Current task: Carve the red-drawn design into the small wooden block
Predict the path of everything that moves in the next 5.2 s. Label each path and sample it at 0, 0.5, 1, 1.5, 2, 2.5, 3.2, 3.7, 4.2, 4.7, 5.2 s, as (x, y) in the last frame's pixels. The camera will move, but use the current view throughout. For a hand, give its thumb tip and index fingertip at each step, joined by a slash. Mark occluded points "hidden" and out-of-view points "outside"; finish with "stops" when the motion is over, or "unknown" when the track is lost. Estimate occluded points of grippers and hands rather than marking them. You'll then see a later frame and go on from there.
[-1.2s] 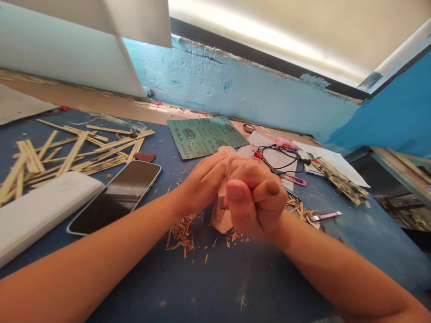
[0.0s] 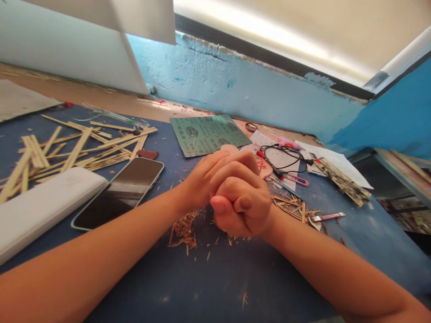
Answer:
square wooden block with red circular design: hidden hidden hidden (215, 186) (225, 178) (221, 198) (216, 202) (218, 200) (220, 200) (219, 198) (221, 205)
wooden-handled carving knife: (239, 205) (245, 194) (257, 177) (249, 184) (251, 179) (248, 191) (248, 185) (248, 188) (248, 173) (252, 188) (277, 211)
right hand: (209, 194)/(229, 213) (211, 191)/(232, 212) (228, 176)/(244, 198) (230, 159)/(240, 175) (237, 160)/(250, 170) (231, 176)/(245, 182) (239, 169)/(244, 166) (242, 171)/(249, 167) (248, 158)/(254, 158) (252, 191)/(248, 188) (271, 217)/(265, 218)

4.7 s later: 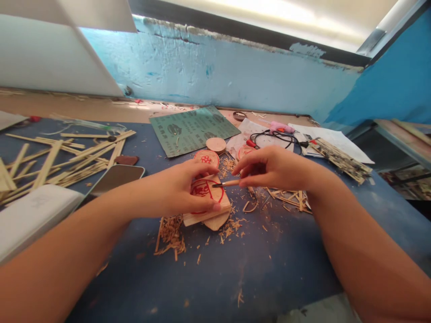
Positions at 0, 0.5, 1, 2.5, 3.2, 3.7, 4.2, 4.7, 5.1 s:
square wooden block with red circular design: (205, 197) (209, 204) (209, 207) (210, 209) (212, 207) (213, 208) (214, 207) (216, 206) (218, 206)
wooden-handled carving knife: (239, 182) (268, 203) (257, 208) (258, 210) (237, 219) (252, 213) (235, 220) (247, 215) (241, 215)
left hand: (220, 203)/(221, 176) (233, 195)/(224, 188) (230, 190)/(221, 192) (229, 188)/(218, 186) (230, 187)/(219, 187) (229, 188)/(220, 186) (230, 190)/(221, 185) stops
right hand: (238, 186)/(235, 182) (261, 211)/(256, 212) (258, 214)/(248, 213) (255, 216)/(251, 214) (240, 222)/(233, 222) (257, 218)/(244, 215) (237, 225)/(235, 224) (253, 221)/(239, 216) (247, 224)/(233, 219)

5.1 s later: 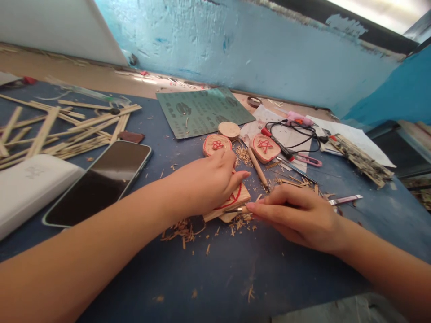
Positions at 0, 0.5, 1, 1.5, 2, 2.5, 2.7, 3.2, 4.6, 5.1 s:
square wooden block with red circular design: (228, 196) (227, 196) (226, 195) (225, 195) (228, 195) (229, 194) (228, 194) (229, 194) (229, 192) (209, 198)
wooden-handled carving knife: (257, 208) (256, 209) (254, 210) (253, 206) (251, 213) (261, 206) (252, 209) (260, 207) (261, 216) (267, 252)
left hand: (242, 179)/(232, 170) (244, 178)/(231, 168) (241, 179)/(231, 174) (242, 177)/(230, 173) (242, 178)/(234, 168) (243, 181)/(232, 171) (243, 180)/(231, 172) (243, 181)/(232, 171) (233, 176)/(229, 168) (215, 182)/(214, 176)
right hand: (262, 217)/(249, 211) (256, 214)/(256, 215) (252, 220)/(258, 222) (260, 212)/(249, 210) (256, 222)/(244, 219) (264, 211)/(251, 209) (261, 217)/(247, 214) (264, 212)/(254, 209) (263, 220)/(250, 212) (270, 264)/(251, 232)

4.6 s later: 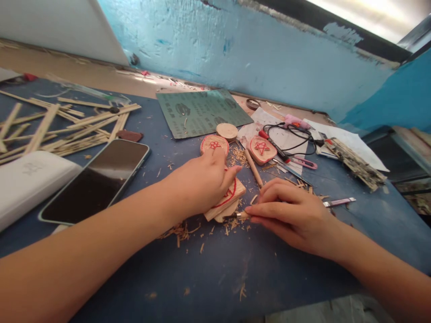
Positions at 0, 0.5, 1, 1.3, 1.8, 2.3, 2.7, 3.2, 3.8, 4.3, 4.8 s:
square wooden block with red circular design: (225, 193) (205, 198) (205, 199) (204, 200) (205, 206) stops
wooden-handled carving knife: (255, 216) (259, 252) (258, 246) (252, 249) (242, 232) (252, 250) (251, 252) (246, 247) (250, 255) (249, 255) (243, 240)
left hand: (229, 177)/(226, 169) (211, 182)/(211, 176) unknown
right hand: (257, 221)/(244, 213) (262, 264)/(245, 232) (256, 261)/(236, 227) (257, 268)/(236, 230) (248, 256)/(234, 216) (260, 266)/(239, 228) (259, 271)/(237, 231) (260, 268)/(236, 227) (264, 274)/(239, 236) (262, 274)/(237, 237) (249, 257)/(234, 218)

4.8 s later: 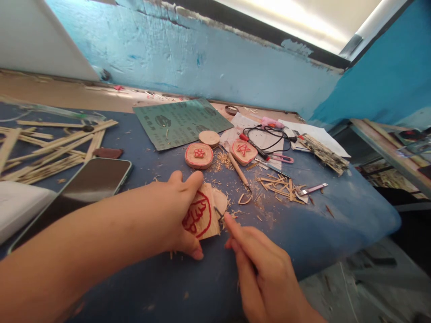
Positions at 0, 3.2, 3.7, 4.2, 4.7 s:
square wooden block with red circular design: (197, 214) (204, 203) (207, 195) stops
wooden-handled carving knife: (233, 235) (241, 173) (233, 168) stops
left hand: (200, 254)/(197, 183) (207, 233)/(208, 184) (221, 222)/(214, 174) unknown
right hand: (240, 250)/(223, 217) (235, 138)/(226, 135) (224, 151)/(220, 135) (226, 147)/(220, 139) (226, 147)/(220, 131)

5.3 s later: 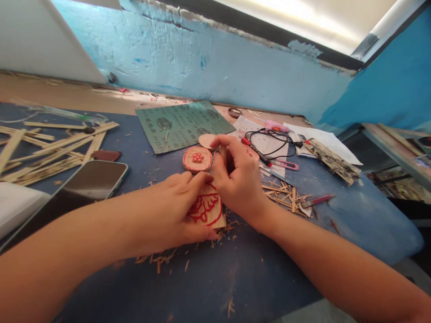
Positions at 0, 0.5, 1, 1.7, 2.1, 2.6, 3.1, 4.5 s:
square wooden block with red circular design: (205, 206) (205, 203) (198, 193) (214, 179) (217, 169) (217, 182) (209, 182) (209, 189)
wooden-handled carving knife: (224, 175) (229, 177) (231, 168) (238, 143) (250, 156) (251, 156) (249, 155) (239, 175)
left hand: (217, 228)/(213, 177) (218, 229)/(209, 181) (209, 212)/(199, 179) (221, 158)/(207, 152) (217, 156)/(215, 153) (219, 155)/(222, 170) (221, 168)/(219, 176) (225, 174)/(224, 189)
right hand: (217, 160)/(209, 154) (226, 151)/(220, 144) (228, 144)/(245, 142) (243, 129)/(247, 132) (245, 127)/(241, 144) (245, 131)/(235, 145) (249, 127)/(236, 152) (225, 202)/(217, 171)

